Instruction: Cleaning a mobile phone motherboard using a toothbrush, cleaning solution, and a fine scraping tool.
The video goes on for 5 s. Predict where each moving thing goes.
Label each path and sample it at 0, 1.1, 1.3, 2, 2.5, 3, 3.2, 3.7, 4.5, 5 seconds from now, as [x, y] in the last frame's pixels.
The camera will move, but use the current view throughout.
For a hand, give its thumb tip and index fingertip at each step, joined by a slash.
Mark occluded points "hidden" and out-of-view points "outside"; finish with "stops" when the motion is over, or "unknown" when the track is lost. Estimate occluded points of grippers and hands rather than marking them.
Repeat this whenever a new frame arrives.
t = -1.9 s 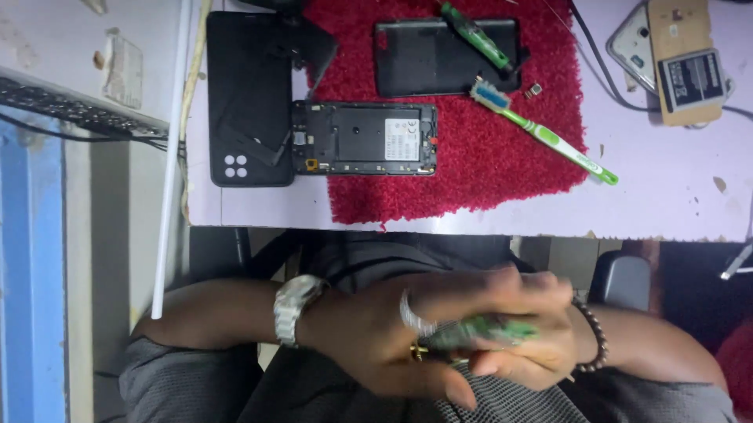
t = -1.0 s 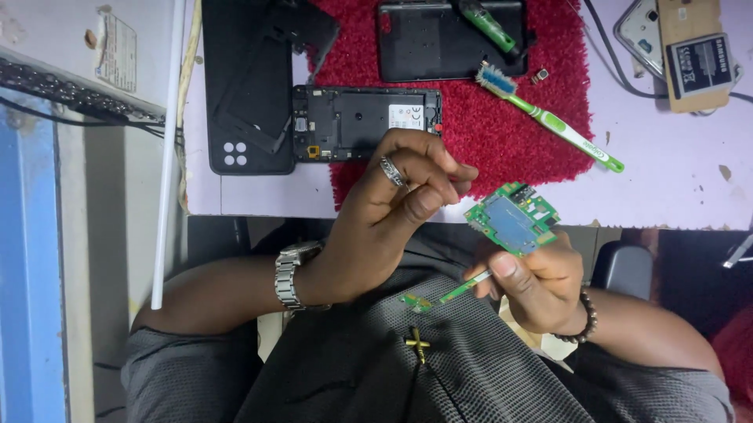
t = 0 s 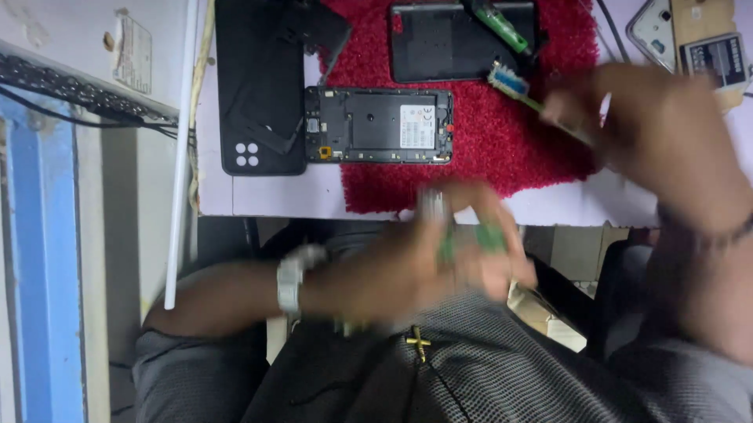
green phone motherboard: [468, 241] [433, 147] [437, 150] [437, 152] [437, 156] [429, 149] [430, 149] [435, 151] stops
left hand: [499, 280]/[514, 263] [439, 146]/[441, 118] [438, 153]/[437, 121] [438, 154]/[436, 114] [443, 160]/[439, 116] [432, 153]/[427, 110] [436, 156]/[435, 113] stops
right hand: [549, 116]/[567, 107] [490, 102]/[517, 77] [485, 109]/[516, 82] [472, 112]/[489, 111] [456, 116]/[455, 125] [466, 130]/[465, 133] [468, 140]/[475, 144] [491, 103]/[509, 90] [472, 131]/[482, 125] [475, 130]/[490, 135]

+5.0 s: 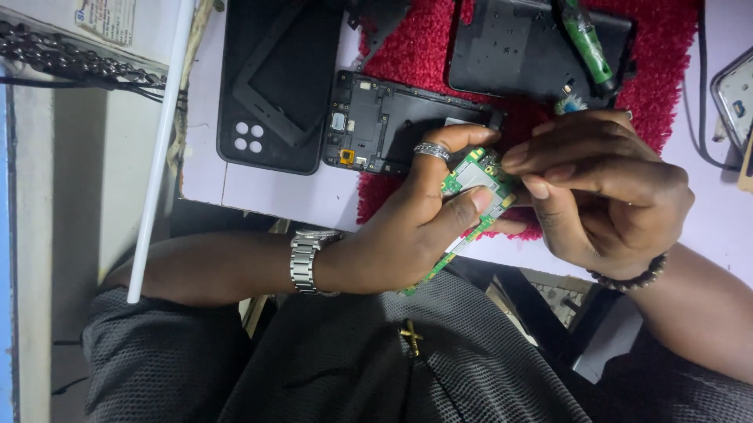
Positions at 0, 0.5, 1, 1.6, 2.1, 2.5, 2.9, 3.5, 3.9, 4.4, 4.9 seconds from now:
green phone motherboard: [478, 184] [478, 187] [480, 187] [479, 185] [479, 187] [482, 189] [488, 194] [491, 199] [490, 194] [486, 191] [486, 189]
thin metal scraping needle: hidden hidden hidden hidden hidden hidden hidden hidden [541, 163] [522, 169] [519, 171]
left hand: [481, 196]/[484, 133] [483, 200]/[485, 137] [483, 200]/[483, 137] [481, 196]/[481, 137] [481, 197]/[485, 137] [487, 197]/[502, 162] [497, 205]/[513, 167] [498, 206]/[512, 169] [495, 206]/[508, 156] [492, 203]/[503, 150] [491, 202]/[501, 149]
right hand: [530, 172]/[547, 183] [527, 175]/[533, 186] [541, 167]/[552, 172] [532, 172]/[545, 183] [534, 173]/[552, 179] [652, 54]/[651, 43] [671, 9]/outside unknown

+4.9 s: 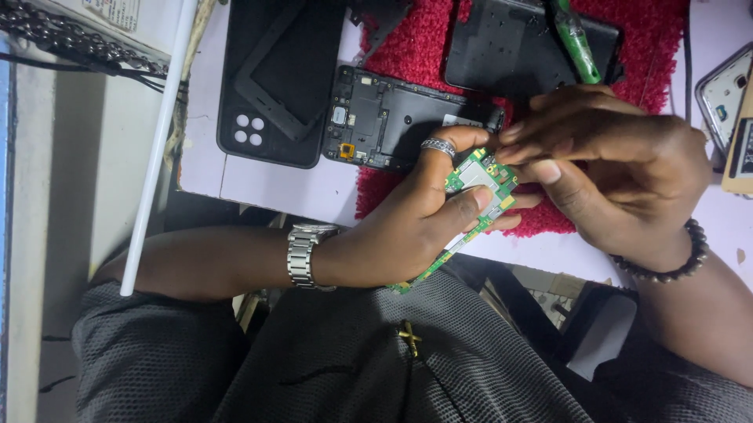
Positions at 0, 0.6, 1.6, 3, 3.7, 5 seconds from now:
right hand: [532, 158]/[519, 163] [535, 161]/[524, 176] [526, 169]/[532, 173] [530, 164]/[511, 162] [534, 167]/[516, 165] [537, 178]/[528, 177]

